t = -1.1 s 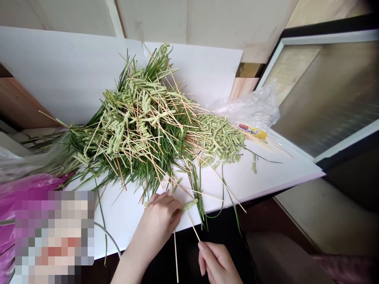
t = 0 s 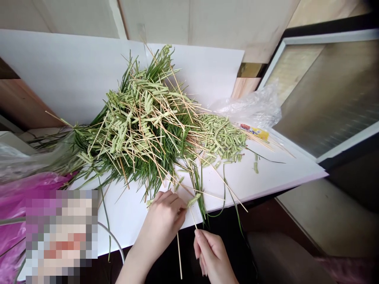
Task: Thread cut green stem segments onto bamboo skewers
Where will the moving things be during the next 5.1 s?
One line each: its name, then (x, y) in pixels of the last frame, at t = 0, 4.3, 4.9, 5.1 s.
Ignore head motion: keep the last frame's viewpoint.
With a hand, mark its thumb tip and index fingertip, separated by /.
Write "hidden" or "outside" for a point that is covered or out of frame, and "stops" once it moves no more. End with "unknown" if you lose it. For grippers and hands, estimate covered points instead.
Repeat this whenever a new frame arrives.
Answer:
bamboo skewer with green segments: (193, 217) hidden (202, 226) (208, 222)
short green stem segment: hidden (186, 195) (191, 195) (205, 207)
left hand: (183, 210)/(186, 214) (183, 199)/(184, 200) (188, 200)/(190, 204) (200, 208)/(201, 212)

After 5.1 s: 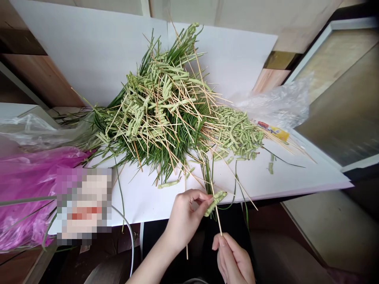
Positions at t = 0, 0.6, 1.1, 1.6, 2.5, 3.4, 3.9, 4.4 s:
bamboo skewer with green segments: (217, 211) (208, 216) (199, 217) (200, 218) (203, 218) hidden hidden hidden
short green stem segment: (217, 196) (202, 201) (195, 205) (195, 206) (198, 207) hidden hidden hidden
short green stem segment: (168, 184) (171, 183) (184, 184) (185, 186) (190, 191) hidden hidden hidden
left hand: (211, 197)/(212, 201) (168, 185)/(169, 185) (182, 186)/(183, 186) (185, 188)/(183, 192) (192, 191)/(187, 198) (170, 175)/(173, 181) (153, 173)/(159, 179) (140, 175)/(152, 180)
right hand: (221, 235)/(213, 255) (216, 238)/(213, 260) (211, 242)/(209, 266) (212, 244)/(211, 267) (214, 246)/(209, 259) unknown

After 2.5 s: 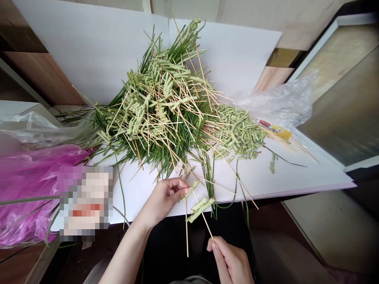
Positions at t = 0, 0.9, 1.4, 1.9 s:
left hand: (192, 190)/(188, 196) (170, 173)/(173, 179) (154, 172)/(160, 178) (141, 173)/(152, 178)

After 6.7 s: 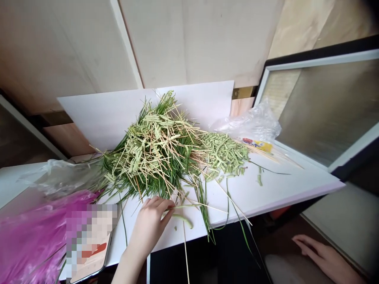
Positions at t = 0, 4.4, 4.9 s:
left hand: (172, 210)/(174, 210) (222, 274)/(219, 277) unknown

